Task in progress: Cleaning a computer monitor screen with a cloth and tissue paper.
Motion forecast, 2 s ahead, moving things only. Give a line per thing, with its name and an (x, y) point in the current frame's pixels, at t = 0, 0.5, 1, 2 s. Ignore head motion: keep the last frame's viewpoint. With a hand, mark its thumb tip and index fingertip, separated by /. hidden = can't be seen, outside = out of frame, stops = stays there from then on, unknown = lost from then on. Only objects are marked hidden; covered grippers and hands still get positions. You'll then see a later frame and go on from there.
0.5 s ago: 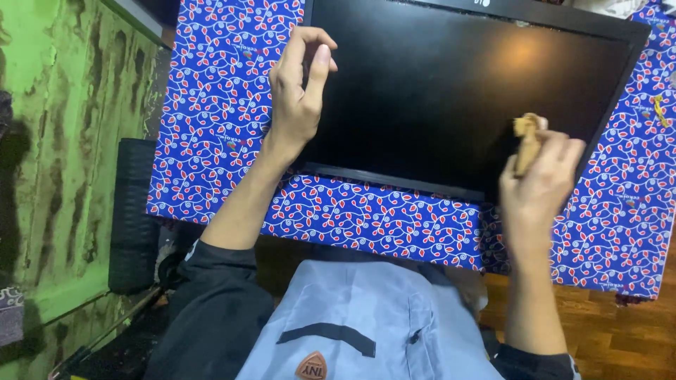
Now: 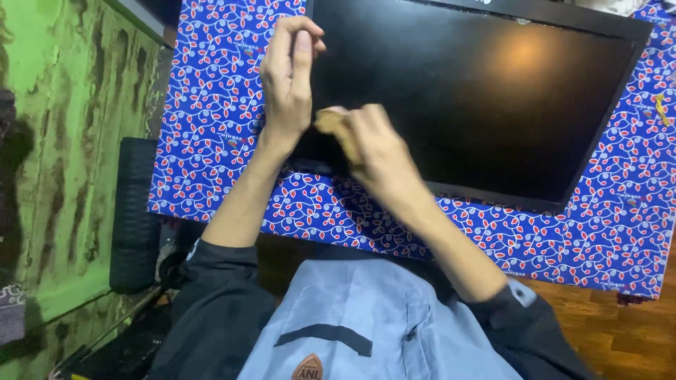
tan cleaning cloth: (338, 131) (422, 148) (489, 110) (576, 130)
left hand: (305, 32)/(318, 31) (293, 30)/(315, 49) (268, 22)/(300, 26) (267, 20)/(300, 30)
right hand: (358, 154)/(353, 116) (426, 180)/(424, 130) (485, 138)/(492, 107) (555, 137)/(568, 124)

